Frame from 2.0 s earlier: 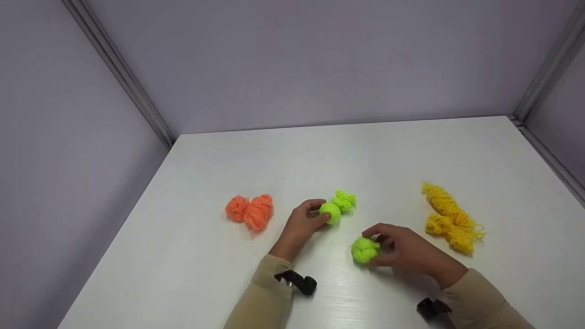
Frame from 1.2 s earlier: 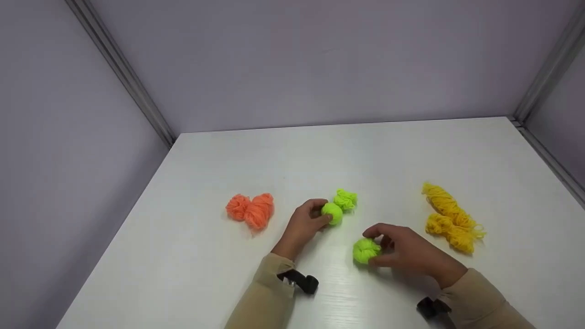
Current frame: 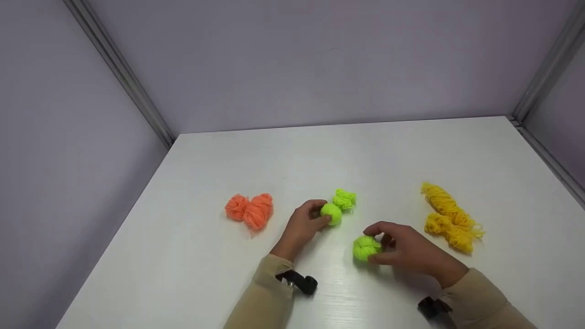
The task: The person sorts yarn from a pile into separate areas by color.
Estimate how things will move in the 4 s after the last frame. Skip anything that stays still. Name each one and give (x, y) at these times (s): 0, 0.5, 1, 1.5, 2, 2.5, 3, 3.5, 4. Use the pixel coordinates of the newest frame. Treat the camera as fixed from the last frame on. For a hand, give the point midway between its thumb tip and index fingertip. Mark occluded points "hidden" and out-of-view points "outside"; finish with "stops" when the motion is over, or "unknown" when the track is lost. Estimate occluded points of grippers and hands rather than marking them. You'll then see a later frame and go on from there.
large neon green yarn ball: (367, 249) (366, 248) (368, 242) (367, 234) (367, 222) (360, 211) (360, 216) (361, 213) (357, 212)
right hand: (365, 245) (365, 244) (367, 238) (367, 232) (367, 220) (361, 210) (361, 214) (367, 213) (366, 212)

